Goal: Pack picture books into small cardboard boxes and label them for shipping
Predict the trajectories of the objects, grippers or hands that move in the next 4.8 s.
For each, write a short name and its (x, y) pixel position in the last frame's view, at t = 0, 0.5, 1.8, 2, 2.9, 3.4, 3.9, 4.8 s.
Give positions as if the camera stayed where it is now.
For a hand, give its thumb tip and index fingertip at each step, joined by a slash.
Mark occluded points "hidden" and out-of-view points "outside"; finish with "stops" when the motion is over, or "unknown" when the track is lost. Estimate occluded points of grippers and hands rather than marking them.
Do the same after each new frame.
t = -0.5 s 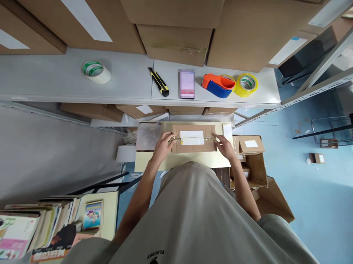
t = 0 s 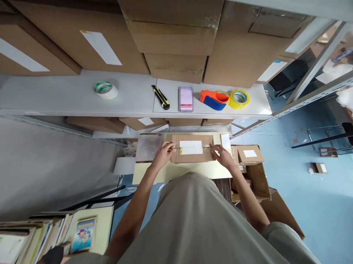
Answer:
orange and blue tape dispenser: (214, 100) (214, 100) (187, 149) (178, 158) (171, 149) (166, 145) (164, 146) (166, 154)
left hand: (174, 149)/(176, 145) (187, 128)/(189, 124) (179, 152)/(181, 147) (167, 147)/(174, 147) (166, 146)/(166, 150) (175, 146)/(175, 150) (177, 149)/(175, 145) (185, 158)/(185, 151)
right hand: (213, 150)/(209, 145) (215, 117)/(217, 106) (185, 157)/(191, 150) (179, 166)/(189, 160) (171, 155)/(193, 156) (168, 147)/(185, 150) (163, 149)/(183, 151) (165, 157)/(183, 157)

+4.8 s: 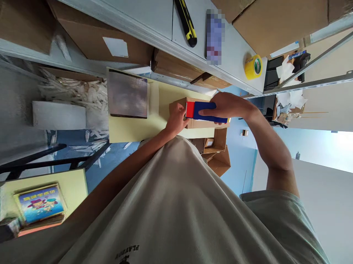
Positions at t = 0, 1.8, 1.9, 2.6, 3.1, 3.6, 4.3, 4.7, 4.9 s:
orange and blue tape dispenser: (206, 112) (208, 112) (207, 111) (201, 112) (206, 111) (234, 114) (235, 119) (224, 122) (213, 122)
left hand: (188, 119)/(189, 111) (193, 121)/(185, 99) (194, 123)/(186, 100) (182, 125)/(182, 103) (183, 123)/(182, 105) (182, 124)/(180, 104) (185, 125)/(182, 106) (186, 124)/(186, 107) (180, 124)/(180, 107)
right hand: (196, 115)/(209, 117) (202, 119)/(203, 112) (200, 118)/(203, 111) (195, 114)/(199, 109) (199, 115)/(204, 112) (229, 115)/(235, 118) (232, 121)/(236, 123) (221, 122)/(224, 122) (212, 123)/(214, 124)

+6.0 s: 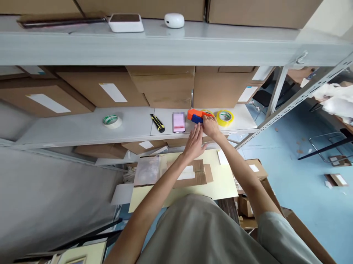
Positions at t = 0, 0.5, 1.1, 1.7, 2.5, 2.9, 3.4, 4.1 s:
small brown cardboard box: (188, 174) (188, 171) (187, 174) (190, 169) (192, 164) (191, 164) (190, 165) (186, 167)
left hand: (207, 145)/(203, 125) (177, 178)/(171, 177) (173, 175)/(170, 183) (172, 183)/(174, 179) unknown
right hand: (202, 124)/(203, 117) (200, 168)/(207, 163) (204, 170)/(205, 176) (211, 175)/(211, 176) (214, 169)/(211, 169) (203, 166)/(200, 165) (201, 156)/(197, 149) (200, 156)/(199, 151)

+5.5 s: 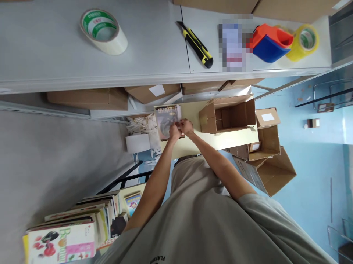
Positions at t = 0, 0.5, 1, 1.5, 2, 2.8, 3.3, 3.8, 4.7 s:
plastic-wrapped picture books: (168, 121) (169, 122) (169, 121) (182, 122) (242, 94) (233, 112) (223, 120) (223, 118) (228, 119)
right hand: (181, 124)/(178, 124) (183, 122)/(179, 122) (177, 123)/(178, 124) (191, 129)/(192, 125) (260, 84)/(250, 87) (238, 109)/(234, 101) (230, 119)/(226, 114) (228, 118)/(222, 115) (243, 131)/(241, 123)

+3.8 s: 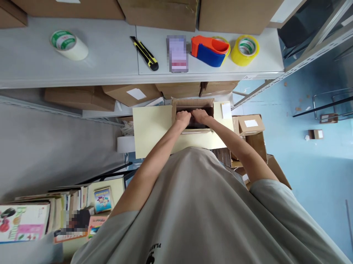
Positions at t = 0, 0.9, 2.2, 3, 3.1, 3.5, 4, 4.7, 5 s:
small brown cardboard box: (193, 116) (193, 119) (192, 121) stops
orange and blue tape dispenser: (210, 51) (210, 51) (210, 51) (210, 51) (210, 51) (210, 51) (209, 52) (204, 96) (197, 105)
left hand: (192, 122)/(191, 120) (182, 136)/(178, 122) (176, 124)/(176, 117) (173, 120)/(175, 119) (172, 120)/(174, 119) (171, 123)/(174, 123) (186, 89)/(191, 83) (192, 112)/(190, 111) (190, 118)/(188, 119)
right hand: (195, 120)/(192, 117) (205, 133)/(206, 125) (211, 121)/(209, 115) (210, 118)/(209, 118) (211, 118)/(209, 117) (208, 120)/(207, 119) (216, 63)/(213, 55) (197, 103)/(200, 103) (189, 112)/(194, 112)

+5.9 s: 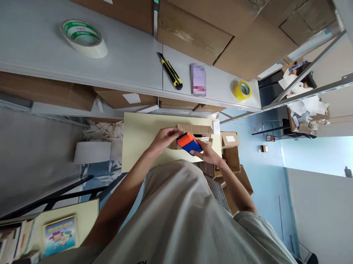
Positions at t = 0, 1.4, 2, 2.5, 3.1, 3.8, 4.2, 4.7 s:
orange and blue tape dispenser: hidden (196, 134) (195, 134) (192, 135) (201, 133) (200, 138) (197, 138) (225, 137)
left hand: (184, 132)/(181, 134) (176, 137)/(176, 139) (182, 141)/(177, 133) (188, 139)/(184, 131) (183, 140)/(183, 134) (180, 141)/(181, 135) (181, 134)/(178, 134) (178, 134)/(175, 132)

